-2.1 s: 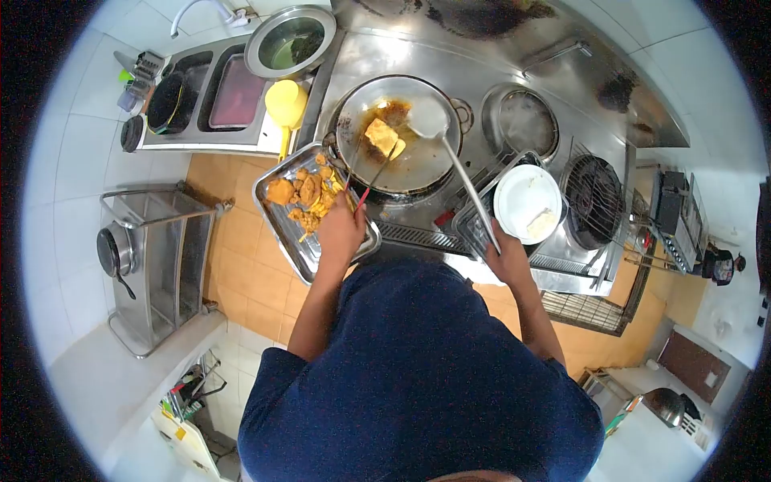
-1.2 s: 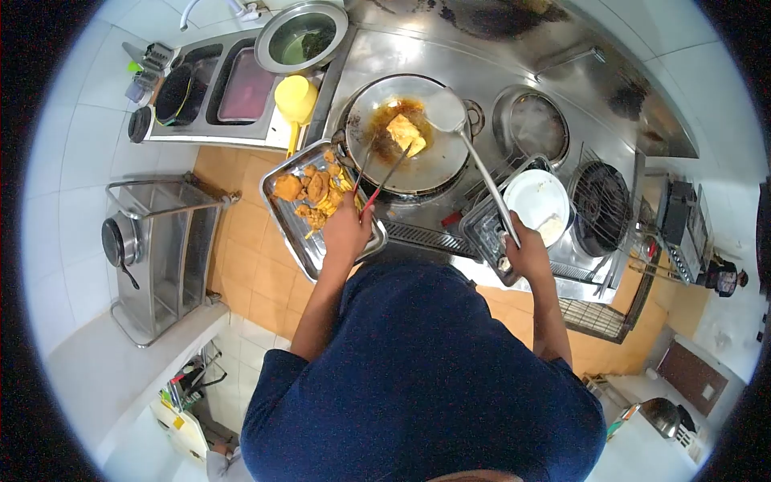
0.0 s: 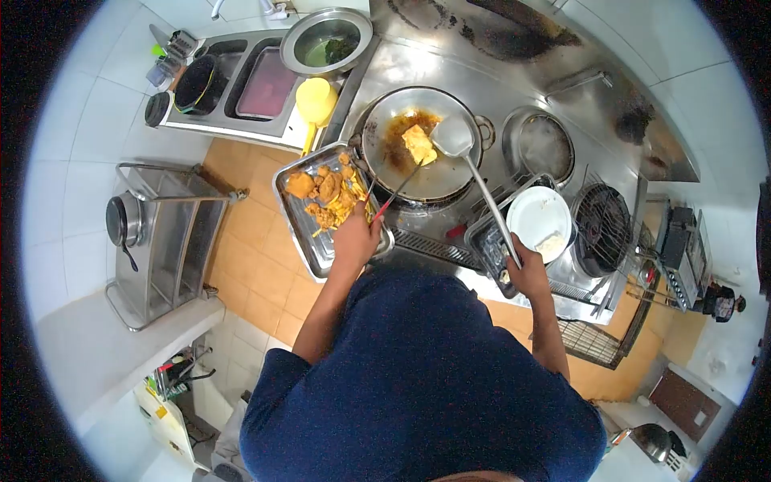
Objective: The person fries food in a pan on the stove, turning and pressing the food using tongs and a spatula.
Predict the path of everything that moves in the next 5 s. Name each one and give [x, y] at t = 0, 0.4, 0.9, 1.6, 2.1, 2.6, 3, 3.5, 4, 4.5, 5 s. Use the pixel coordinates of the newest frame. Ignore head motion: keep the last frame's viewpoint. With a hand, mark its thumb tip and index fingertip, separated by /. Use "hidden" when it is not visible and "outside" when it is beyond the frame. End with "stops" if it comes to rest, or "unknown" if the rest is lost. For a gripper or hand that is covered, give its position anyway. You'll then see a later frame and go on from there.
metal tongs with red handles: [384, 195] [383, 198] [383, 204] [385, 212] [385, 218] [392, 210] [404, 215] stops
long metal spatula: [481, 183] [484, 190] [487, 192] [484, 194] [502, 192] [485, 189] [493, 180] [499, 177] [488, 184] [495, 186] [494, 191]
left hand: [380, 219]/[361, 208] [380, 222]/[361, 214] [380, 233]/[360, 221] [382, 242]/[361, 228] [387, 244]/[365, 228] [397, 238]/[378, 233] [410, 247]/[389, 238] [415, 239]/[395, 229] [412, 241]/[390, 233] stops
right hand: [510, 258]/[514, 233] [507, 264]/[512, 240] [507, 265]/[511, 240] [509, 264]/[512, 237] [526, 257]/[530, 231] [516, 248]/[517, 223] [526, 240]/[526, 215] [525, 237]/[526, 212] [521, 234]/[519, 210] [527, 245]/[526, 219] [519, 247]/[520, 221]

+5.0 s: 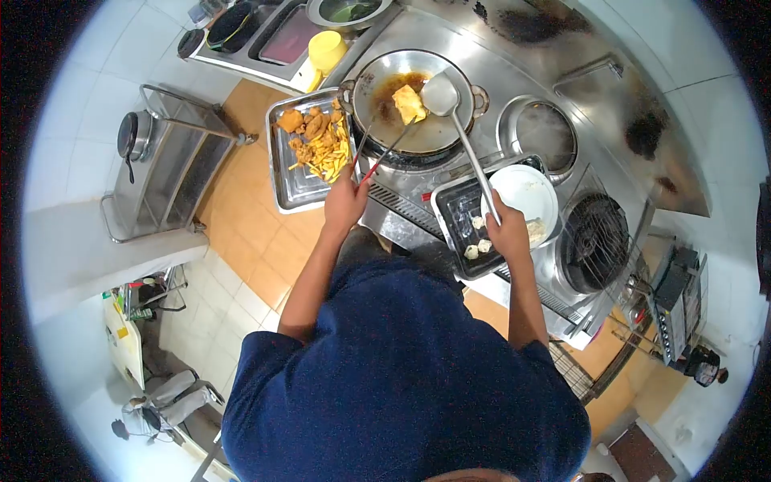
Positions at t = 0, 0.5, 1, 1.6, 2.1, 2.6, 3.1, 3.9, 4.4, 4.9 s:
metal tongs with red handles: [373, 152] [370, 144] [365, 139] [358, 138] [354, 112] [336, 115] [351, 104] [346, 104] [341, 107] [350, 111]
long metal spatula: [471, 152] [454, 154] [445, 154] [471, 145] [441, 160] [443, 169] [464, 171] [430, 151] [439, 146] [423, 150]
left hand: [370, 181]/[353, 169] [364, 173]/[349, 161] [355, 168]/[343, 159] [350, 167]/[338, 162] [339, 145]/[332, 132] [319, 144]/[313, 128] [328, 138]/[330, 139] [318, 147]/[339, 160] [310, 137]/[333, 154] [317, 136]/[347, 153]
right hand: [489, 218]/[495, 190] [466, 219]/[474, 198] [459, 220]/[467, 194] [489, 225]/[496, 197] [433, 239]/[448, 219] [445, 269]/[457, 242] [458, 256]/[462, 238] [435, 226]/[439, 231] [439, 226]/[446, 231] [408, 226]/[422, 230]

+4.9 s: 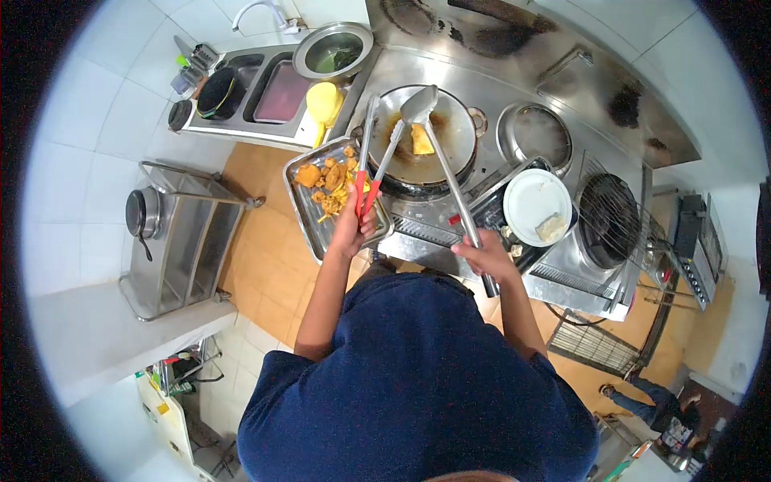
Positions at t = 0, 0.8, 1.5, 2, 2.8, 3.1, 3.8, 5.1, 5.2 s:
metal tongs with red handles: [376, 155] [373, 148] [373, 127] [343, 133] [358, 132] [358, 133] [360, 133] [344, 129] [345, 131]
long metal spatula: [451, 178] [418, 170] [411, 169] [416, 173] [418, 180] [419, 180] [419, 179] [439, 182] [450, 178]
left hand: [350, 185]/[380, 196] [365, 192]/[383, 199] [398, 187]/[395, 171] [376, 190]/[381, 176] [385, 192]/[392, 186] [390, 197]/[393, 187] [393, 198]/[395, 187] [384, 192]/[375, 182] [361, 187]/[369, 190]
right hand: [455, 249]/[467, 249] [419, 181]/[419, 193] [411, 177]/[406, 179] [407, 181]/[402, 185] [411, 192]/[398, 189] [413, 192]/[401, 193] [412, 190]/[397, 191] [437, 204]/[435, 210] [453, 213]/[450, 221]

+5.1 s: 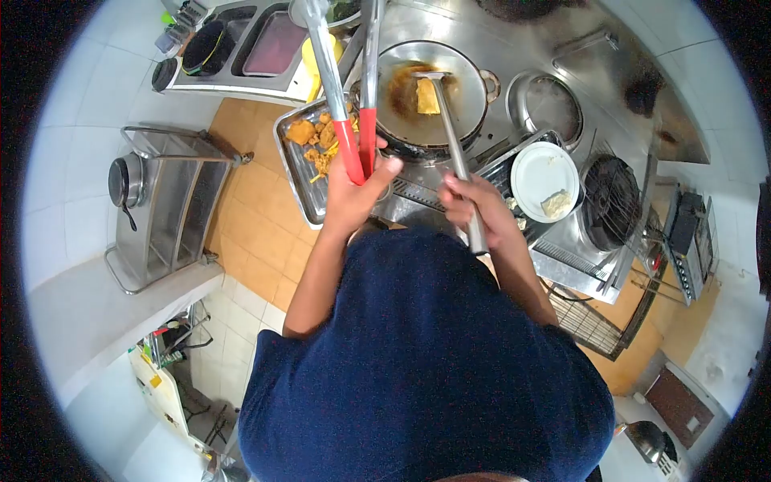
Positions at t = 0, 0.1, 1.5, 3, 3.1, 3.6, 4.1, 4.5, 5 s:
metal tongs with red handles: [351, 84] [351, 86] [368, 128] [369, 123] [371, 123] [369, 128] [364, 130] [373, 119] [373, 117]
long metal spatula: [455, 151] [466, 146] [451, 154] [464, 146] [467, 145] [453, 151] [470, 143] [470, 149] [477, 144]
left hand: [395, 158]/[384, 147] [367, 152]/[374, 153] [368, 169]/[370, 184] [368, 163]/[373, 180] [371, 163]/[377, 180] [371, 167]/[379, 184] [366, 171]/[375, 187] [372, 160]/[378, 177] [371, 158]/[374, 172]
right hand: [452, 175]/[448, 181] [466, 185]/[461, 192] [466, 194]/[470, 171] [476, 193]/[480, 175] [478, 189]/[484, 163] [469, 202]/[474, 177] [482, 193]/[481, 188] [473, 208]/[476, 199] [486, 190]/[497, 182]

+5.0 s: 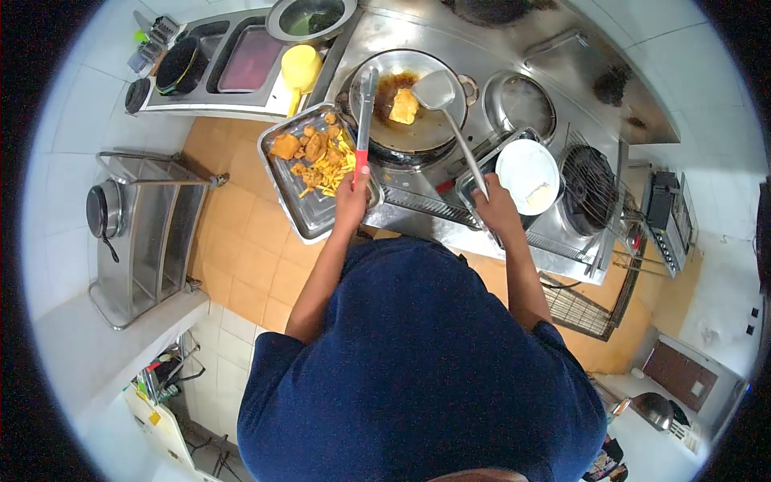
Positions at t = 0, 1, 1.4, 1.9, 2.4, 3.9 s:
metal tongs with red handles: [364, 127] [340, 139] [336, 144] [353, 140] [366, 138] [335, 132]
long metal spatula: [464, 147] [483, 115] [469, 119] [445, 137] [431, 156] [435, 157]
golden square piece of fried food: [405, 106] [405, 106] [395, 99] [392, 91] [405, 86] [376, 97]
left hand: [364, 167]/[366, 182] [344, 179]/[347, 192] [343, 186]/[347, 199] [358, 188]/[361, 196] [366, 186]/[369, 196] [344, 180]/[353, 186]
right hand: [477, 190]/[486, 182] [539, 124]/[541, 111] [523, 134]/[526, 125] [483, 171]/[484, 171] [440, 189]/[430, 182] [449, 203]/[442, 191]

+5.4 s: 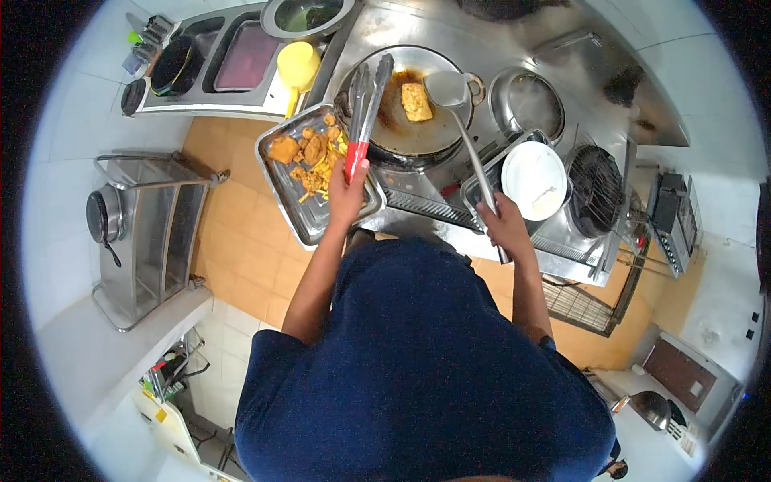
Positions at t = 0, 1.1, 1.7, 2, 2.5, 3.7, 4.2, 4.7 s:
metal tongs with red handles: [364, 120] [360, 133] [365, 137] [368, 136] [360, 145] [361, 153] [356, 148] [360, 147]
long metal spatula: [473, 157] [448, 158] [445, 153] [444, 152] [448, 159] [470, 148] [482, 144] [482, 146]
left hand: [363, 162]/[357, 166] [369, 177]/[365, 180] [368, 176]/[355, 182] [368, 174]/[360, 180] [362, 184]/[355, 187] [357, 190]/[345, 189] [353, 187]/[344, 191] [359, 186]/[347, 187]
right hand: [481, 207]/[484, 202] [468, 202]/[466, 181] [464, 206]/[468, 182] [463, 202]/[466, 178] [469, 206]/[468, 185] [485, 199]/[488, 177] [503, 198]/[505, 177] [498, 200]/[501, 178]

